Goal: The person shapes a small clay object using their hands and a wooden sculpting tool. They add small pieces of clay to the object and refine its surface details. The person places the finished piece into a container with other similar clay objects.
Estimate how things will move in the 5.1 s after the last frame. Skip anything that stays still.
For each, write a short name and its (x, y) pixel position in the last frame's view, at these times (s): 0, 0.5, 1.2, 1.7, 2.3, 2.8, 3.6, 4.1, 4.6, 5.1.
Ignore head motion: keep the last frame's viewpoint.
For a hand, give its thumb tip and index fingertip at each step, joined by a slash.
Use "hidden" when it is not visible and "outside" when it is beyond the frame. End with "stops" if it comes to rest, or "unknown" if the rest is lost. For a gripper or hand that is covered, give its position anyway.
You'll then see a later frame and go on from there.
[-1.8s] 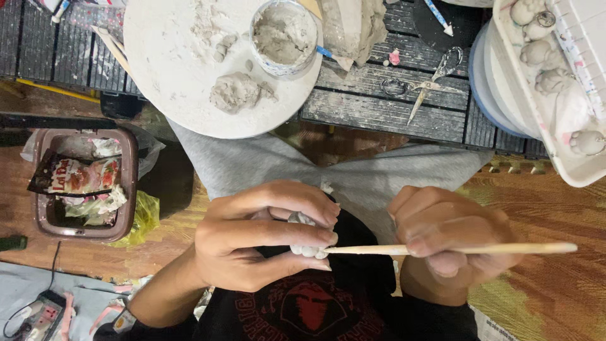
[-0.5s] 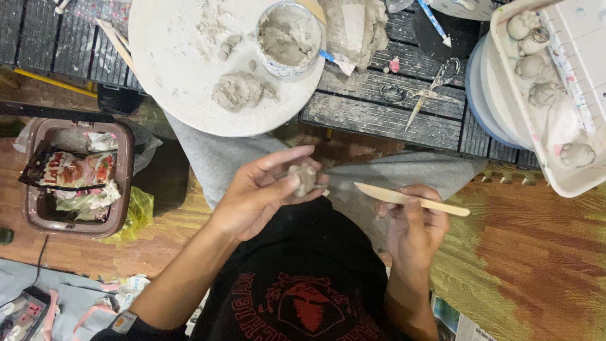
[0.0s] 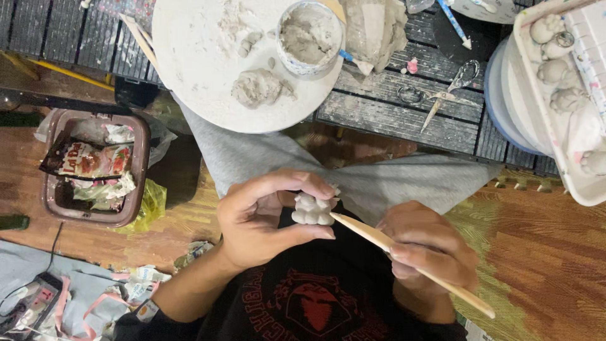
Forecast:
small gray clay figurine: (313, 208) (317, 229) (320, 236) (321, 238) (320, 234) (320, 245) (323, 246) (323, 231) stops
wooden sculpting knife: (413, 261) (421, 264) (425, 268) (422, 274) (438, 275) (422, 277) (441, 263) (450, 248) (422, 255) (412, 264)
left hand: (321, 236)/(307, 181) (337, 260)/(319, 216) (338, 262)/(314, 217) (343, 263)/(300, 199) (330, 264)/(268, 180) (325, 279)/(287, 175) (329, 280)/(292, 174) (339, 262)/(312, 171) (339, 249)/(296, 176) (341, 247)/(295, 178)
right hand: (389, 255)/(393, 250) (401, 269)/(399, 252) (407, 281)/(403, 255) (404, 290)/(402, 262) (423, 280)/(424, 266) (406, 297)/(404, 273) (429, 268)/(422, 252) (451, 263)/(434, 243) (412, 259)/(402, 242) (389, 260)/(393, 248)

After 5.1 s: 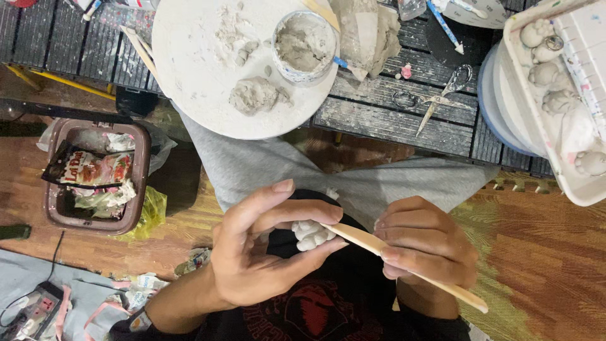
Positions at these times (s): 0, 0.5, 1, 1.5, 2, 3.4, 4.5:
small gray clay figurine: (312, 234) (318, 233) (319, 230) (315, 224) (308, 193) (294, 191) (288, 192)
wooden sculpting knife: (405, 264) (413, 266) (415, 265) (429, 247) (400, 187) (405, 205) (407, 235)
left hand: (335, 249)/(286, 181) (337, 242)/(305, 194) (334, 240)/(298, 201) (329, 226)/(289, 181) (318, 208)/(324, 182) (302, 226)/(298, 171) (301, 220)/(290, 169)
right hand: (383, 261)/(387, 249) (396, 266)/(394, 251) (392, 264)/(392, 249) (419, 245)/(414, 233) (401, 190)/(395, 178) (406, 204)/(390, 197) (391, 230)/(383, 214)

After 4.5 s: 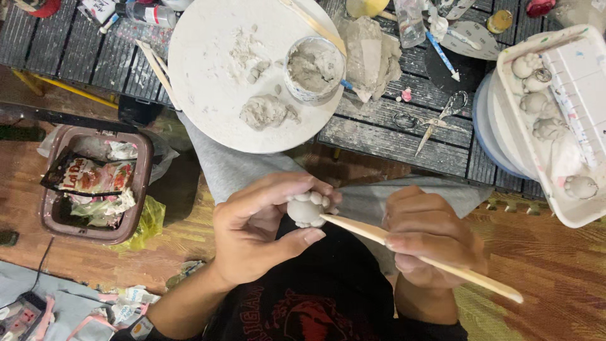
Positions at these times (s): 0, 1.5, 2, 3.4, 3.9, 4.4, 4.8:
small gray clay figurine: (308, 209) (317, 207) (314, 207) (323, 226) (322, 233) (326, 235) (327, 235)
wooden sculpting knife: (421, 254) (424, 238) (418, 239) (441, 209) (432, 216) (441, 213) (448, 216)
left hand: (318, 237)/(312, 187) (322, 238)/(317, 186) (321, 239)/(311, 187) (332, 257)/(339, 210) (330, 264)/(344, 219) stops
right hand: (406, 249)/(397, 233) (417, 243)/(407, 227) (415, 238)/(405, 225) (428, 218)/(408, 207) (425, 226)/(405, 212) (431, 225)/(409, 213) (436, 227)/(414, 217)

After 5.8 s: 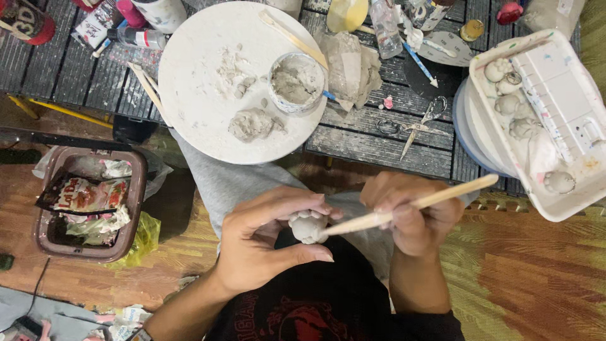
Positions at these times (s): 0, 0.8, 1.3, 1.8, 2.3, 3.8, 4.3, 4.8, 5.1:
small gray clay figurine: (309, 227) (308, 227) (304, 225) (303, 218) (302, 212) (320, 163) (324, 180) (320, 186) (318, 189)
wooden sculpting knife: (409, 207) (404, 220) (419, 223) (421, 226) (428, 215) (433, 200) (473, 221) (442, 234) (433, 253)
left hand: (326, 257)/(322, 204) (325, 247)/(316, 205) (321, 229)/(298, 197) (315, 226)/(275, 202) (317, 237)/(297, 187) (326, 188)/(333, 152) (331, 201)/(332, 168) (333, 201)/(329, 167) (331, 202)/(325, 168)
right hand: (403, 211)/(384, 205) (400, 221)/(383, 211) (403, 227)/(395, 215) (401, 222)/(392, 209) (410, 214)/(399, 203) (403, 199)/(398, 181) (441, 225)/(431, 203) (416, 227)/(417, 209) (399, 244)/(406, 227)

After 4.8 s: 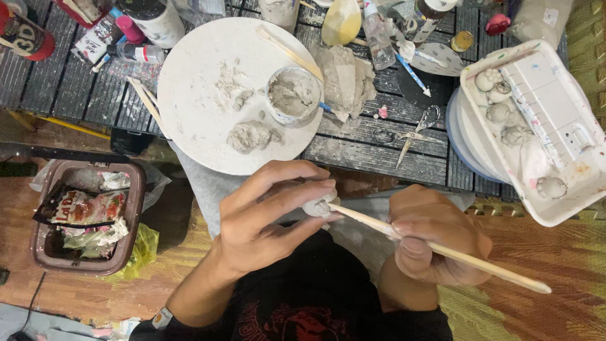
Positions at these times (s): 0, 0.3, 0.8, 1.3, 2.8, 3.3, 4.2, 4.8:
small gray clay figurine: (319, 202) (317, 205) (317, 205) (315, 206) (325, 223) (323, 213) (324, 221) (327, 227)
wooden sculpting knife: (437, 247) (430, 266) (437, 267) (440, 267) (468, 242) (468, 243) (434, 242) (449, 261)
left hand: (332, 215)/(328, 184) (330, 216)/(323, 185) (325, 214)/(324, 187) (324, 216)/(320, 187) (335, 247)/(337, 202) (330, 229)/(332, 202) (332, 251)/(332, 201) (332, 255)/(334, 216)
right hand: (413, 241)/(413, 223) (397, 257)/(403, 240) (406, 253)/(411, 236) (400, 253)/(407, 235) (431, 243)/(424, 221) (437, 247)/(422, 229) (414, 246)/(411, 230) (424, 272)/(413, 245)

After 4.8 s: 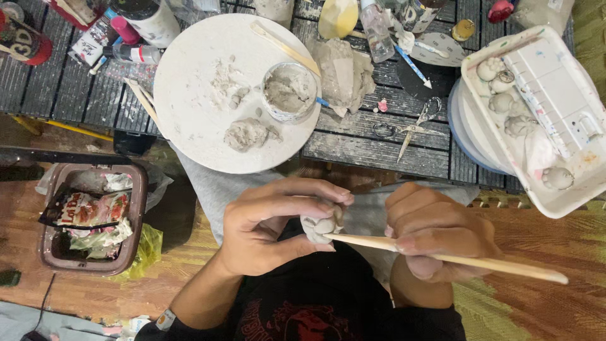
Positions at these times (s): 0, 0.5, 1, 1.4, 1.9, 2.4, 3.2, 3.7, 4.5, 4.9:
small gray clay figurine: (321, 224) (324, 219) (323, 223) (322, 218) (312, 184) (319, 213) (323, 227) (326, 241) (330, 224) (329, 215)
wooden sculpting knife: (445, 256) (452, 254) (475, 255) (467, 228) (433, 194) (411, 197) (425, 194) (405, 206) (436, 204) (431, 229)
left hand: (328, 252)/(328, 213) (329, 246)/(329, 203) (313, 247)/(324, 199) (313, 236)/(331, 199) (302, 168)/(320, 165) (313, 197)/(335, 193) (319, 209)/(342, 207) (321, 228)/(354, 209) (324, 213)/(357, 190) (324, 209)/(349, 174)
right hand: (420, 268)/(409, 240) (422, 255)/(420, 237) (452, 248)/(455, 230) (444, 228)/(440, 212) (416, 193)/(410, 185) (385, 208)/(379, 193) (402, 203)/(395, 193) (391, 220)/(381, 208) (427, 218)/(416, 202) (404, 249)/(398, 226)

